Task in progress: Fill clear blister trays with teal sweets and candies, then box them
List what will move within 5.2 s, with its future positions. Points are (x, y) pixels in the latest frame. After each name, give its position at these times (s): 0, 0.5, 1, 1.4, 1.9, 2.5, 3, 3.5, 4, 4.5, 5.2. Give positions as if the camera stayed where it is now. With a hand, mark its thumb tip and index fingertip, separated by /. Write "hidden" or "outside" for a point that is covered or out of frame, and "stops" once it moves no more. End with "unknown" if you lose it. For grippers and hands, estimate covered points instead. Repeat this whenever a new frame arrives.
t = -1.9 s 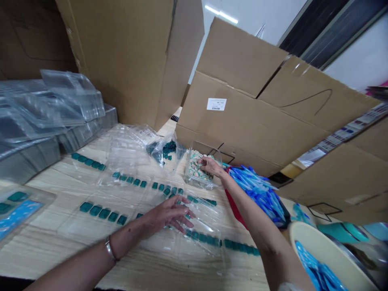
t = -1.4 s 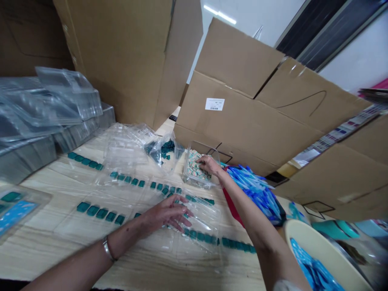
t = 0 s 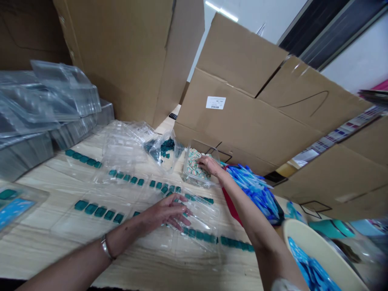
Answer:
cream and teal candy pieces: hidden hidden hidden hidden hidden hidden hidden hidden (201, 167) (203, 164) (205, 176)
left hand: (185, 207)/(186, 202) (186, 208)/(186, 202) (185, 208)/(185, 202) (185, 208)/(185, 202) (186, 207)/(186, 202) (185, 208)/(186, 202) (186, 208)/(186, 202) (186, 208)/(186, 202) (185, 208)/(186, 202) (186, 208)/(186, 203) (182, 196)/(186, 196)
right hand: (199, 166)/(198, 167) (200, 166)/(199, 168) (201, 166)/(202, 166) (202, 164)/(204, 163) (201, 166)/(200, 168) (202, 168)/(202, 166) (197, 171)/(199, 169) (199, 172)/(198, 171) (199, 167)/(199, 165) (205, 163)/(203, 159) (208, 181)/(206, 174)

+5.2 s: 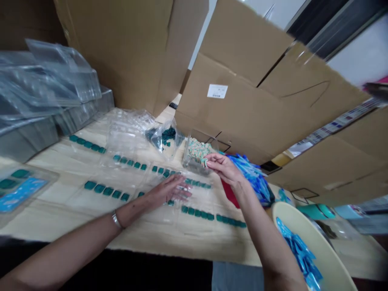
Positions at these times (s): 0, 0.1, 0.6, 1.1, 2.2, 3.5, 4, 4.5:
clear blister tray: (191, 193) (190, 192) (183, 192) (184, 191) (191, 195) (185, 191) (193, 193) (195, 196)
cream and teal candy pieces: (204, 162) (198, 174) (179, 192) (179, 193) (177, 197) (176, 194) (180, 194) (181, 195)
cream and teal candy: hidden hidden hidden hidden (200, 156) (177, 188) (181, 189) (182, 190)
left hand: (183, 179)/(186, 179) (182, 179)/(187, 180) (180, 179)/(186, 182) (180, 179)/(187, 182) (181, 178)/(187, 182) (179, 177)/(186, 182) (184, 189)/(186, 178) (185, 185)/(188, 179)
right hand: (207, 165)/(205, 159) (202, 176)/(200, 170) (183, 194)/(179, 195) (182, 190)/(178, 189) (200, 160)/(199, 159) (181, 191)/(177, 190) (222, 160)/(220, 157) (234, 174)/(231, 173)

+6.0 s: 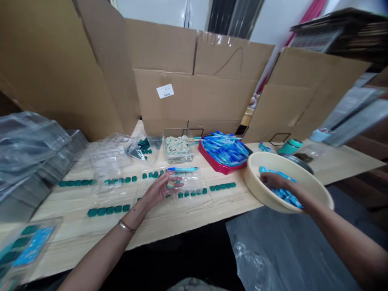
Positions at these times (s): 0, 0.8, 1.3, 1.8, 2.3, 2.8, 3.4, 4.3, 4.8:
clear blister tray: (183, 179) (180, 177) (179, 173) (168, 192) (173, 208) (88, 265) outside (58, 280) (68, 279)
clear blister lid with teal sweets: (77, 183) (77, 183) (77, 183) (77, 183) (77, 183) (77, 183) (77, 183) (64, 189) (23, 264)
blue pen-shaped candy tube: (182, 170) (179, 168) (179, 164) (168, 181) (171, 196) (73, 251) (25, 290) (36, 277) outside
light blue candy sachet: (267, 179) (187, 177) (215, 196) (213, 194) (179, 212) (101, 257) (69, 283) (76, 267) (79, 263)
cream and teal candy pieces: (171, 184) (170, 182) (167, 180) (156, 202) (160, 220) outside outside outside outside
cream and teal candy: (171, 180) (169, 179) (168, 176) (157, 199) (160, 218) outside outside outside outside
left hand: (170, 176)/(175, 172) (168, 174)/(173, 170) (167, 172)/(171, 168) (156, 195)/(159, 188) (156, 209)/(162, 200) outside/(59, 273) outside outside outside/(46, 287)
right hand: (261, 169)/(261, 172) (194, 173)/(193, 172) (209, 179)/(209, 174) (218, 199)/(218, 196) (194, 214)/(184, 212) (122, 193)/(119, 189) (80, 197)/(81, 199) (63, 205)/(58, 205) (51, 264)/(66, 258)

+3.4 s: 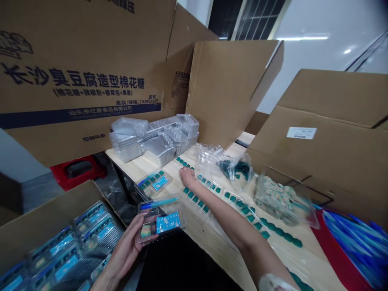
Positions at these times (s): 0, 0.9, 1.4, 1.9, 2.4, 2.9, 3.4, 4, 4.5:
clear blister tray: (160, 221) (164, 213) (170, 218) (168, 214) (154, 187) (151, 185) (148, 182) stops
clear blister tray: hidden hidden hidden hidden hidden hidden (216, 168) (223, 184) (278, 204)
clear blister lid with teal sweets: (185, 164) (183, 163) (170, 191) (166, 206) (153, 181) (151, 179) (147, 177) stops
blue pen-shaped candy tube: (158, 204) (161, 202) (159, 207) (159, 206) (147, 180) (147, 177) stops
light blue candy sachet: (168, 222) (171, 216) (175, 216) (174, 216) (161, 188) (158, 184) stops
cream and teal candy pieces: (145, 231) (152, 225) (161, 229) (158, 232) (144, 201) (148, 194) stops
cream and teal candy: (145, 227) (152, 222) (159, 227) (155, 229) (143, 199) (147, 191) (149, 192) stops
left hand: (146, 220)/(149, 211) (151, 218)/(153, 209) (150, 217)/(160, 212) (155, 223)/(155, 218) (139, 192)/(137, 186) (143, 185)/(131, 183) (172, 188)/(173, 192) (217, 178)/(218, 175) (256, 193)/(257, 189)
right hand: (185, 174)/(182, 175) (182, 172)/(177, 170) (181, 205)/(183, 209) (171, 226)/(171, 239) (169, 180)/(168, 178) (164, 173)/(164, 177) (218, 174)/(214, 173) (233, 199)/(224, 188) (298, 225)/(308, 206)

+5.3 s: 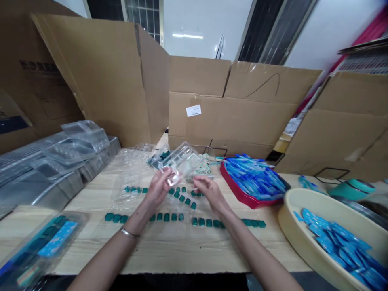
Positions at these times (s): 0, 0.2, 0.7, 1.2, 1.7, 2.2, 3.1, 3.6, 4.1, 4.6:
clear blister tray: (179, 163) (171, 177) (192, 199) stops
left hand: (171, 170)/(171, 169) (164, 170)/(166, 165) (175, 189)/(179, 182) (176, 189)/(180, 186) stops
right hand: (196, 180)/(195, 178) (209, 166)/(207, 165) (202, 165)/(200, 165) (203, 165)/(201, 166) (204, 165)/(201, 167) (203, 167)/(202, 166) (201, 170)/(199, 170) stops

